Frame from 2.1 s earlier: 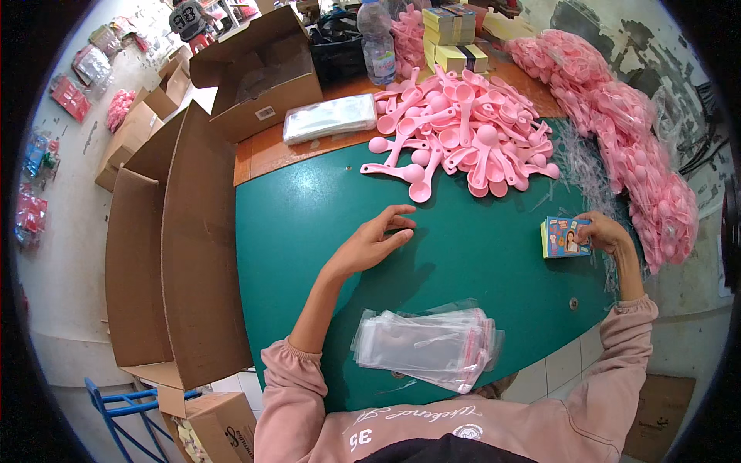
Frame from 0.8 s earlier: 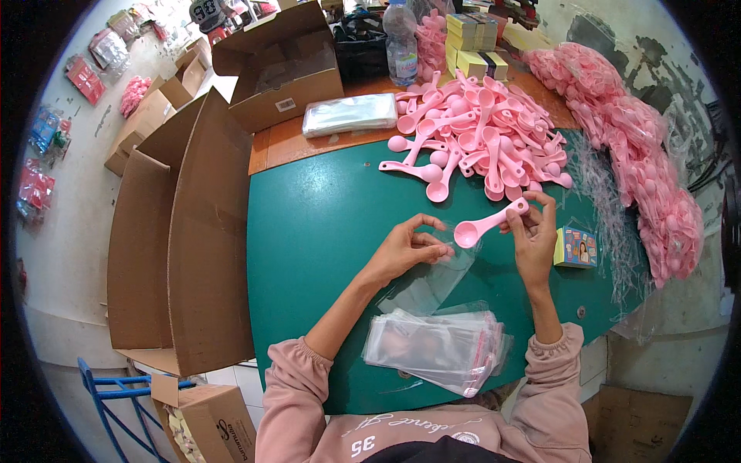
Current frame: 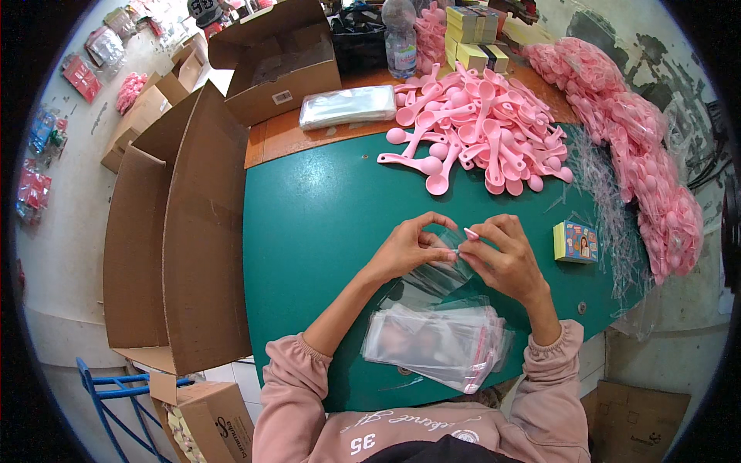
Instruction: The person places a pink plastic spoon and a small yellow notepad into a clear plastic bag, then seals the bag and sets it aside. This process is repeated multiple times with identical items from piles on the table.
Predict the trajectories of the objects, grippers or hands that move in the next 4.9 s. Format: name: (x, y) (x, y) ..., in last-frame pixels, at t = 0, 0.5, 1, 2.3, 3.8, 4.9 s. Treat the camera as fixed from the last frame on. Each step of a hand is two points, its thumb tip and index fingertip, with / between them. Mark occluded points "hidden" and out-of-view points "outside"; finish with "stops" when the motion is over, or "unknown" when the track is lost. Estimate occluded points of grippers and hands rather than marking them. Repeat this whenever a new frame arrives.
pink plastic spoon: (472, 234) (568, 202) (628, 179) (489, 229) (412, 270) (436, 287)
clear plastic bag: (435, 269) (437, 270) (436, 269) (433, 272) (442, 254) (449, 281)
small yellow notepad with picture cover: (581, 243) (581, 243) (581, 243) (581, 243) (539, 205) (467, 276)
left hand: (453, 256)/(452, 228) (449, 247)/(448, 240) (449, 242)/(448, 244) (454, 242)/(454, 225) (447, 219)/(457, 234) (461, 262)/(465, 239)
right hand: (469, 260)/(468, 245) (624, 173)/(628, 171) (638, 170)/(643, 156) (513, 217)/(517, 196) (566, 214)/(569, 205) (470, 278)/(479, 269)

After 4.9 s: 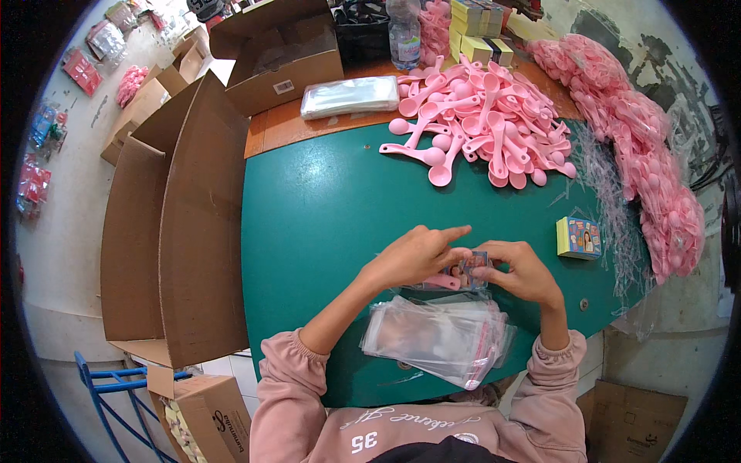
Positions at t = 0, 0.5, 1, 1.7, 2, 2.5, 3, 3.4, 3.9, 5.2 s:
pink plastic spoon: (438, 280) (447, 271) (443, 259) (441, 254) (440, 253) (439, 250) (437, 247) (452, 242) (450, 246) (392, 227)
clear plastic bag: (452, 274) (459, 263) (432, 242) (431, 230) (431, 229) (430, 231) (426, 230) (435, 225) (432, 221) (380, 198)
small yellow notepad with picture cover: (469, 270) (460, 259) (431, 226) (431, 212) (431, 213) (432, 213) (426, 212) (435, 211) (431, 216) (380, 193)
left hand: (464, 255)/(468, 233) (437, 257)/(450, 233) (420, 254)/(410, 223) (409, 260)/(411, 239) (410, 262)/(405, 234) (415, 264)/(406, 230) (417, 262)/(423, 257) (414, 259)/(414, 250) (420, 254)/(412, 251) (450, 305)/(450, 294)
right hand: (473, 272)/(482, 263) (483, 260)/(489, 260) (444, 263)/(435, 238) (423, 289)/(426, 271) (421, 290)/(423, 276) (444, 291)/(450, 282) (549, 226)/(550, 192) (457, 256)/(461, 248) (453, 241)/(465, 244) (569, 188)/(567, 175)

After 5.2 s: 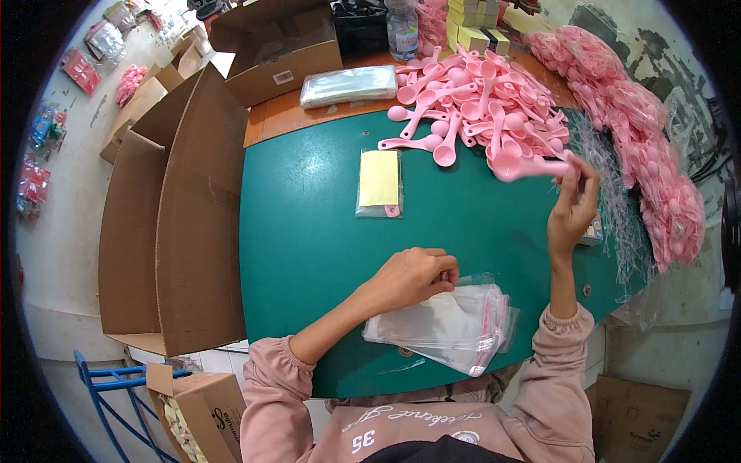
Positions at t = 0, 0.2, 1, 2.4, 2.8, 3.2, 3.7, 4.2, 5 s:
pink plastic spoon: (533, 169) (511, 208) (487, 208) (409, 242) (408, 245) (402, 251) (426, 269) (455, 239) (455, 234)
clear plastic bag: (434, 319) (432, 321) (433, 258) (441, 228) (437, 228) (434, 240) (446, 264) (463, 233) (436, 224)
small yellow notepad with picture cover: (592, 228) (592, 228) (592, 228) (588, 219) (498, 193) (482, 222) (469, 259) (457, 228) (434, 210)
left hand: (452, 289)/(451, 278) (454, 293)/(455, 282) (446, 230)/(443, 219) (440, 193)/(452, 209) (443, 200)/(451, 215) (447, 214)/(450, 226) (454, 245)/(457, 208) (427, 239)/(439, 204) (426, 260)/(416, 216)
right hand: (569, 168)/(566, 155) (543, 183)/(541, 173) (527, 188)/(528, 184) (600, 221)/(608, 223) (529, 189)/(529, 177) (508, 210)/(507, 203) (471, 252)/(480, 243) (479, 229)/(485, 225) (440, 293)/(442, 275)

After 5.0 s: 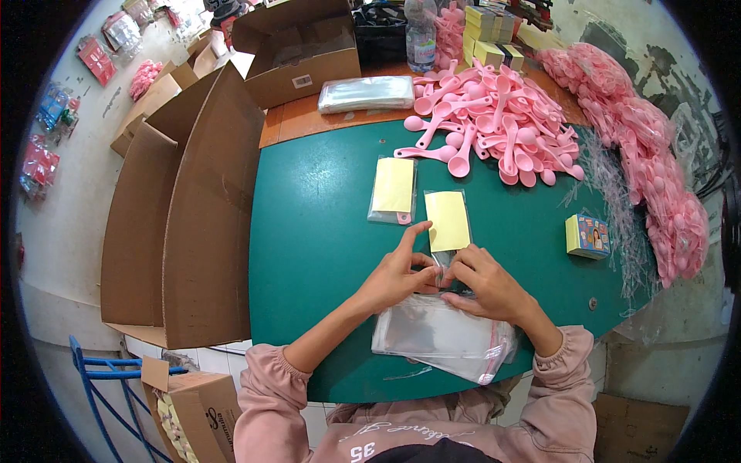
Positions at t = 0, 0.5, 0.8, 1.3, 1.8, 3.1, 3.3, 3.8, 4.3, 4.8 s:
pink plastic spoon: (466, 245) (465, 242) (465, 247) (464, 242) (465, 239) (460, 235) (448, 237) (457, 232) stops
clear plastic bag: (448, 234) (450, 224) (452, 229) (451, 225) (451, 222) (451, 227) (439, 226) (447, 213) stops
small yellow notepad with picture cover: (447, 220) (448, 209) (450, 215) (450, 210) (450, 206) (449, 202) (438, 204) (445, 200) stops
left hand: (437, 269)/(429, 226) (440, 264)/(435, 218) (439, 264)/(432, 219) (440, 263)/(433, 216) (437, 261)/(433, 215) (435, 238)/(429, 209) (422, 238)/(419, 215) (424, 241)/(427, 234) stops
right hand: (450, 302)/(453, 284) (447, 295)/(450, 279) (444, 297)/(448, 282) (449, 291)/(454, 276) (448, 289)/(449, 277) (635, 199)/(632, 184) (474, 267)/(475, 228) (469, 251)/(471, 241) (469, 245)/(470, 241) (469, 237)/(472, 237)

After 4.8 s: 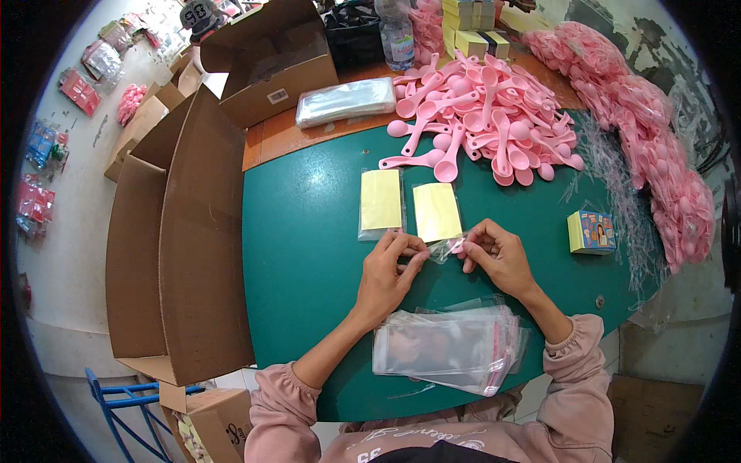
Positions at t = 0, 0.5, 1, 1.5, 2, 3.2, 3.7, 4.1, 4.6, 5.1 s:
clear plastic bag: (381, 204) (381, 204) (381, 204) (377, 205) (274, 183) (283, 172) stops
small yellow notepad with picture cover: (381, 199) (381, 199) (381, 199) (377, 200) (274, 178) (285, 167) stops
pink plastic spoon: (456, 245) (454, 245) (452, 247) (447, 253) (325, 205) (315, 206) stops
clear plastic bag: (439, 219) (435, 220) (434, 222) (431, 225) (315, 181) stops
small yellow notepad with picture cover: (438, 212) (432, 215) (432, 217) (428, 217) (314, 174) stops
pink plastic spoon: hidden hidden hidden hidden hidden (523, 253) (535, 302) (526, 310) (519, 309) (509, 298)
clear plastic bag: hidden hidden (439, 346) (439, 346) (439, 346) (450, 348) (444, 336) (440, 324) (446, 311) (448, 316)
pile of pink plastic spoons: (486, 117) (486, 117) (486, 117) (486, 117) (484, 110) (505, 125) stops
pink plastic spoon: (413, 161) (413, 161) (413, 161) (413, 161) (407, 161) (515, 235) stops
left hand: (424, 257)/(421, 251) (421, 254)/(413, 249) (420, 258)/(418, 227) (440, 265)/(433, 228) (331, 203)/(312, 184) (469, 333)/(468, 313) (461, 319)/(462, 304) (459, 301)/(457, 297) (453, 291)/(458, 284) (462, 303)/(468, 281)
right hand: (466, 246)/(468, 245) (466, 243)/(469, 239) (464, 249)/(458, 220) (466, 182)/(453, 166) (425, 146)/(422, 132) (533, 264)/(529, 242) (559, 299)/(564, 279) (545, 301)/(557, 282) (536, 302)/(550, 288) (540, 293)/(562, 274)

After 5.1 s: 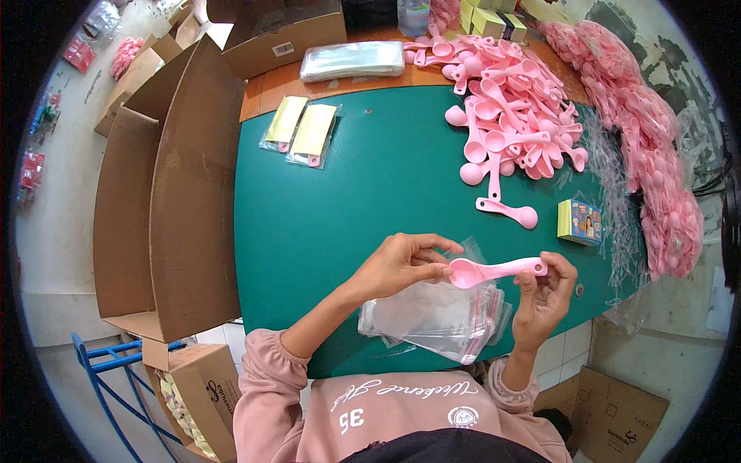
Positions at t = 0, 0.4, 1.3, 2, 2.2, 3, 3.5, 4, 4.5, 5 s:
pink plastic spoon: (496, 271) (471, 281) (451, 252) (466, 271) (464, 272) (456, 273) (453, 249) (462, 181) (443, 214) (438, 225)
clear plastic bag: (434, 281) (444, 289) (461, 246) (479, 261) (471, 259) (465, 260) (477, 240) (462, 187) (430, 197) (429, 207)
small yellow notepad with picture cover: (586, 221) (586, 221) (591, 232) (513, 260) (495, 255) (479, 254) (476, 232) (454, 175) (427, 180) (426, 189)
left hand: (449, 270)/(457, 249) (456, 269)/(462, 269) (461, 236)/(465, 221) (475, 244)/(476, 241) (474, 248)/(475, 243) (472, 246)/(478, 227) (431, 234)/(433, 217) (412, 204)/(399, 174) (410, 240)/(395, 199) (412, 246)/(393, 195)
right hand: (525, 271)/(548, 256) (508, 271)/(517, 258) (608, 222)/(611, 221) (540, 252)/(547, 248) (540, 259)/(545, 253) (490, 261)/(489, 248) (492, 247)/(498, 243) (466, 213)/(473, 193) (427, 263)/(430, 248) (440, 281)/(445, 271)

